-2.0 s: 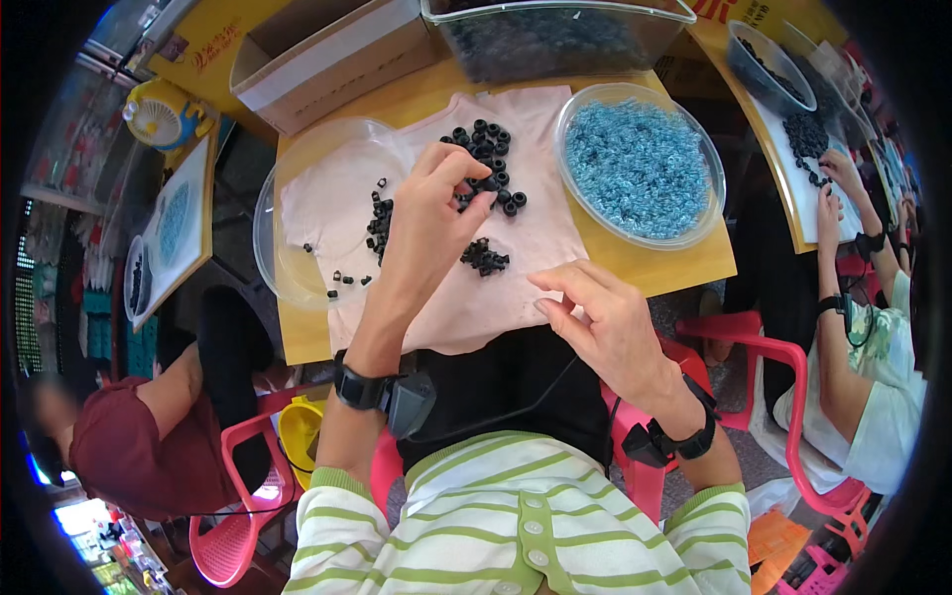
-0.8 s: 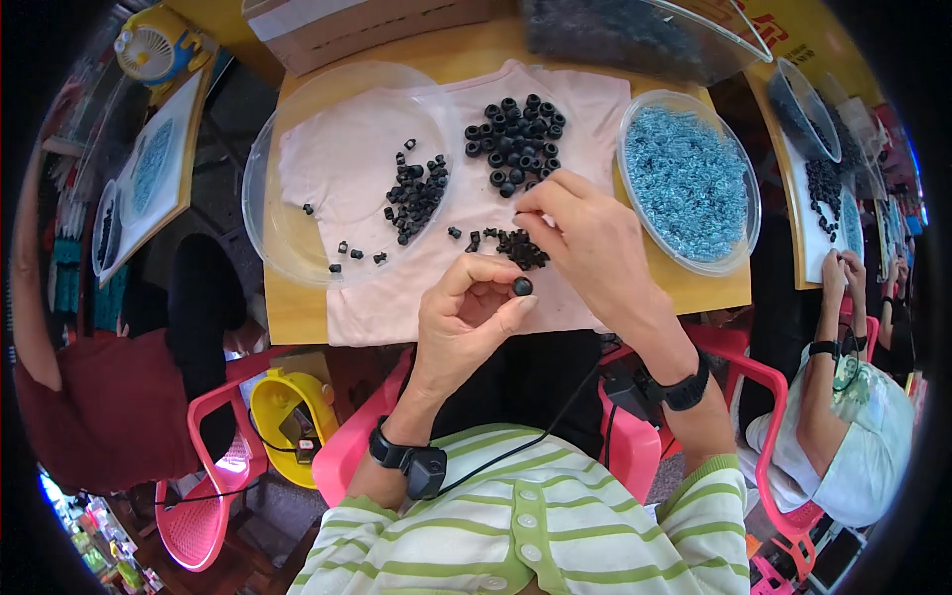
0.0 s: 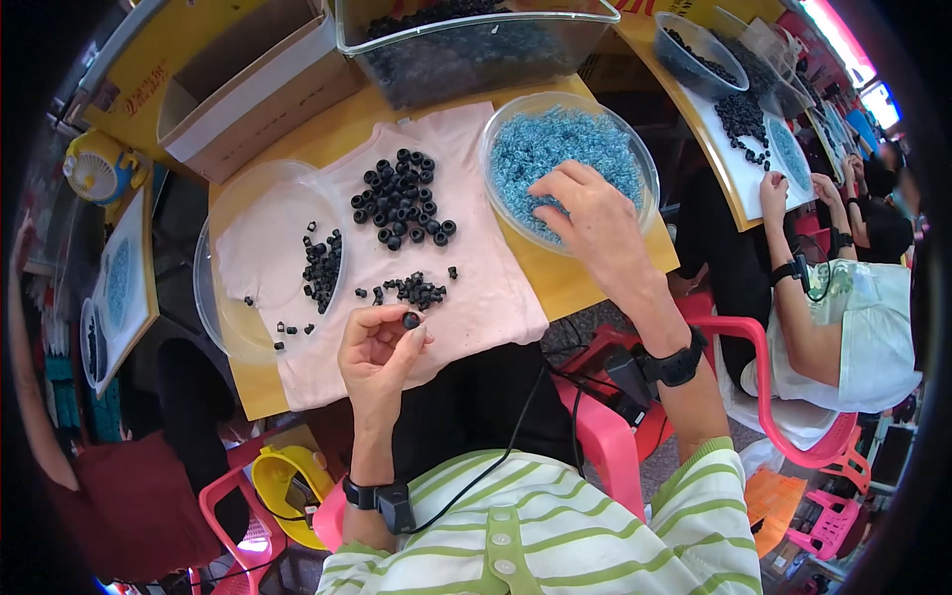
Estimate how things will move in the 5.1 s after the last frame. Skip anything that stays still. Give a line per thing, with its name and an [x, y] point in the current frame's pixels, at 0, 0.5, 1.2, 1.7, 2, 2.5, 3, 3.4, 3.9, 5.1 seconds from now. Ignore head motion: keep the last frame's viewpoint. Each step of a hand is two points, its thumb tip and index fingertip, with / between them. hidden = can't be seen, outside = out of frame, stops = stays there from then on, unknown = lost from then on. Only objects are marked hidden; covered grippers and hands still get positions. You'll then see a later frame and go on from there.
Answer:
round black plastic shell: [411, 320] [413, 316] [416, 315] [420, 312] [416, 317] [436, 324] [467, 338] [464, 331] [457, 322] [475, 322]
small metal spring: hidden hidden hidden [488, 287] [483, 292] [474, 301] hidden hidden hidden hidden
left hand: [416, 330]/[399, 312] [419, 328]/[407, 304] [421, 326]/[412, 309] [426, 324]/[415, 303] [423, 331]/[409, 307] [423, 337]/[428, 310] [453, 350]/[458, 326] [448, 340]/[457, 319] [442, 330]/[452, 308] [463, 336]/[465, 315]
right hand: [543, 211]/[544, 199] [570, 198]/[573, 189] [554, 204]/[556, 193] [500, 289]/[502, 279] [491, 288]/[494, 281] [483, 313]/[487, 298] [483, 349]/[477, 332] [471, 347]/[463, 322] [479, 279]/[480, 265] [488, 316]/[491, 308]

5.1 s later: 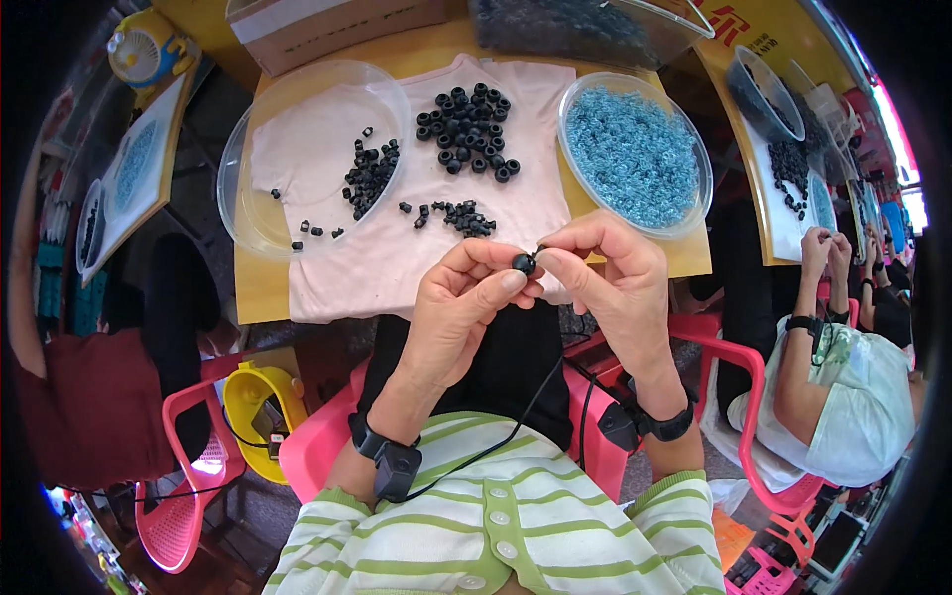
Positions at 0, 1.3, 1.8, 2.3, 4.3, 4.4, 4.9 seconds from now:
round black plastic shell: [524, 263] [537, 271] [533, 270] [547, 278] hidden hidden hidden
small black plastic plunger: [540, 250] [555, 263] [549, 261] hidden hidden hidden hidden
round black plastic shell: hidden hidden hidden hidden [530, 217] [531, 226] [519, 263]
left hand: [509, 274]/[515, 255] [522, 281]/[526, 268] [519, 283]/[520, 269] [528, 292]/[526, 280] [527, 227]/[526, 207] [527, 240]/[526, 221] [516, 278]/[519, 251]
right hand: [547, 256]/[549, 250] [563, 276]/[569, 266] [558, 273]/[568, 261] [556, 296]/[568, 274] [623, 201]/[625, 190] [618, 197]/[620, 186] [630, 184]/[632, 177]

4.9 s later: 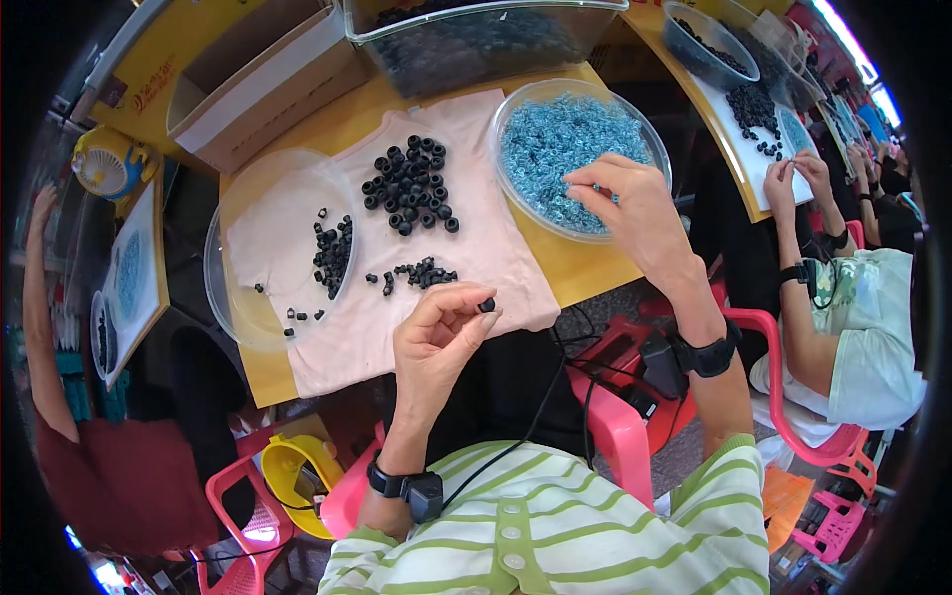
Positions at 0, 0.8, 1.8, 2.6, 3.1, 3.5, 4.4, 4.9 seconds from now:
round black plastic shell: [486, 305] [451, 301] [459, 315] [483, 338] [485, 352] [491, 355] [427, 347] [430, 341]
small metal spring: hidden [480, 270] [485, 312] [501, 341] [515, 355] [499, 356] hidden hidden
left hand: [487, 320]/[483, 293] [459, 312]/[452, 293] [452, 331]/[447, 305] [482, 352]/[472, 321] [483, 366]/[477, 334] [489, 371]/[483, 337] [419, 360]/[418, 331] [423, 352]/[422, 326]
right hand: [577, 194]/[579, 185] [500, 279]/[496, 265] [497, 315]/[498, 305] [512, 344]/[513, 333] [522, 357]/[524, 347] [512, 358]/[509, 350] [396, 288]/[403, 280] [382, 273]/[384, 265]

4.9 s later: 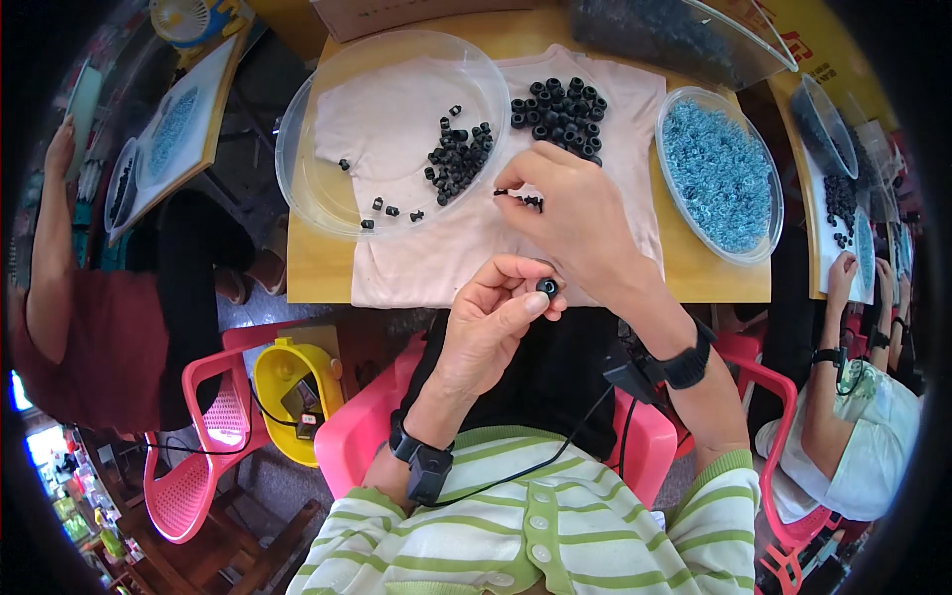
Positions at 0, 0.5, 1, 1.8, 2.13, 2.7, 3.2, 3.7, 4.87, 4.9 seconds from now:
round black plastic shell: [546, 287] [576, 288] [603, 305] [641, 308] [681, 160] hidden hidden hidden hidden hidden
small black plastic plunger: [501, 192] [606, 278] [625, 308] hidden hidden hidden hidden hidden hidden hidden
left hand: [535, 296]/[541, 268] [563, 300]/[565, 270] [594, 318]/[593, 289] [622, 310]/[627, 298] [677, 170]/[667, 147] [591, 119]/[588, 104] [563, 152]/[557, 132] [620, 303]/[615, 277] [612, 255]/[613, 230] [613, 255]/[613, 231]
right hand: [511, 197]/[516, 189] [620, 282]/[610, 259] [632, 315]/[632, 294] [645, 319]/[661, 299] [683, 273]/[715, 213] [688, 280]/[699, 244] [714, 230]/[720, 222] [700, 212]/[701, 206] [637, 242]/[624, 220] [638, 244]/[625, 222]

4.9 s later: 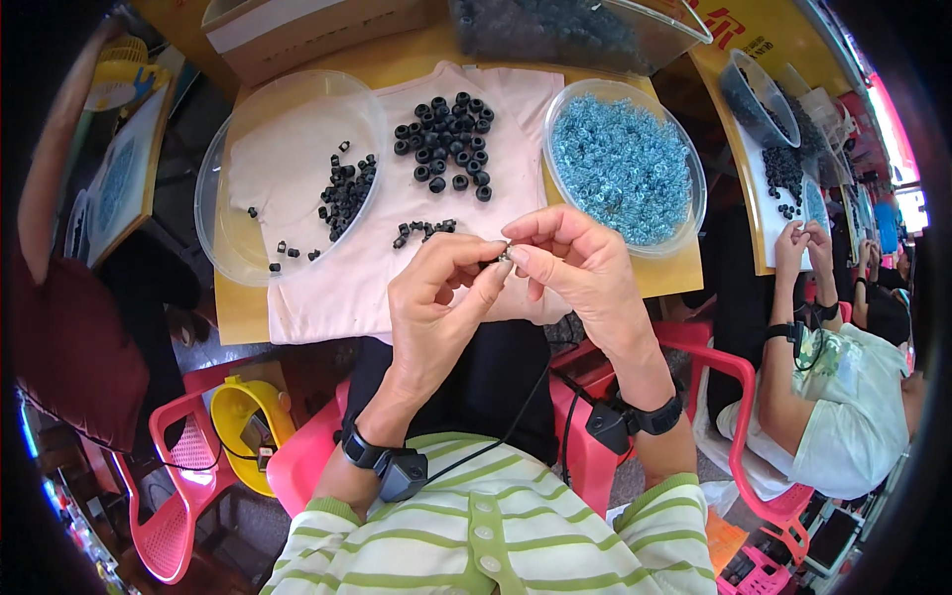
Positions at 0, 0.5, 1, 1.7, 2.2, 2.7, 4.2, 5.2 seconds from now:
small metal spring: [507, 253] [504, 256] [511, 259] [513, 262] [510, 267] [513, 271] [508, 269] [535, 291]
left hand: [501, 270]/[498, 245] [494, 263]/[498, 259] [498, 270]/[497, 252] [500, 271]/[496, 268] [505, 279]/[502, 261] [499, 280]/[500, 266] [492, 276]/[490, 274] [483, 326]/[494, 293]
right hand: [522, 256]/[509, 234] [517, 269]/[511, 249] [526, 261]/[521, 265] [524, 274]/[527, 267] [526, 271]/[525, 273] [525, 277]/[524, 282] [524, 281]/[527, 267] [546, 302]/[546, 287]

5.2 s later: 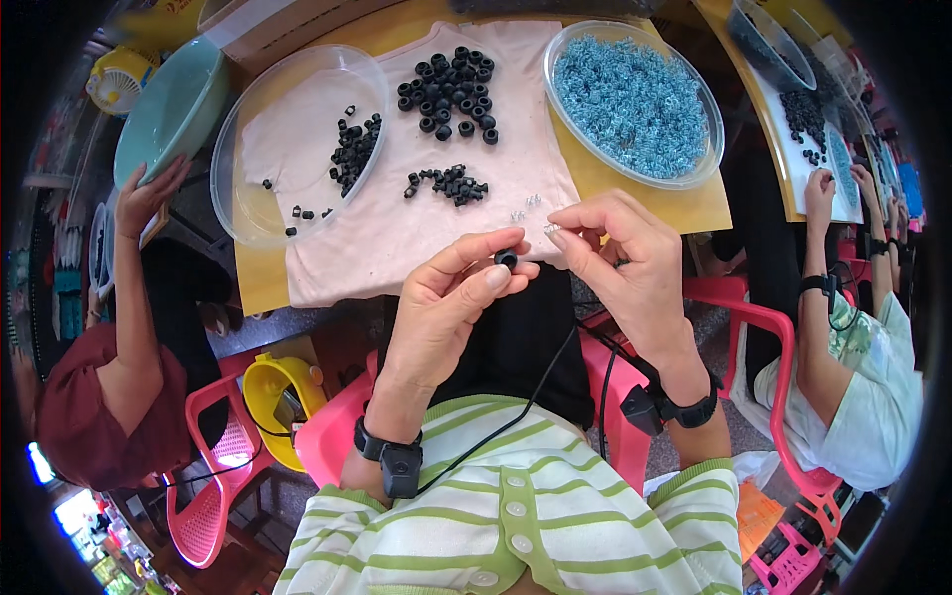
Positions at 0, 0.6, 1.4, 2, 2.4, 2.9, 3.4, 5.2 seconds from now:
round black plastic shell: [506, 259] [515, 296] [415, 286] [446, 265] [488, 223] [495, 225] [477, 211] [492, 229]
small metal spring: [552, 228] [524, 306] hidden hidden hidden hidden hidden hidden
small black plastic plunger: hidden hidden hidden [437, 183] [498, 204] [501, 199] [495, 200] [499, 218]
left hand: [499, 266]/[510, 233] [500, 307]/[517, 271] [392, 288]/[411, 268] [430, 271]/[442, 252] [476, 234]/[484, 211] [479, 234]/[490, 212] [456, 222]/[474, 192] [478, 243]/[475, 231]
right hand: [565, 238]/[563, 222] [541, 313]/[543, 298] [433, 203]/[439, 196] [456, 194]/[454, 182] [511, 212]/[499, 191] [516, 212]/[507, 184] [510, 211]/[501, 184] [512, 249]/[504, 201]

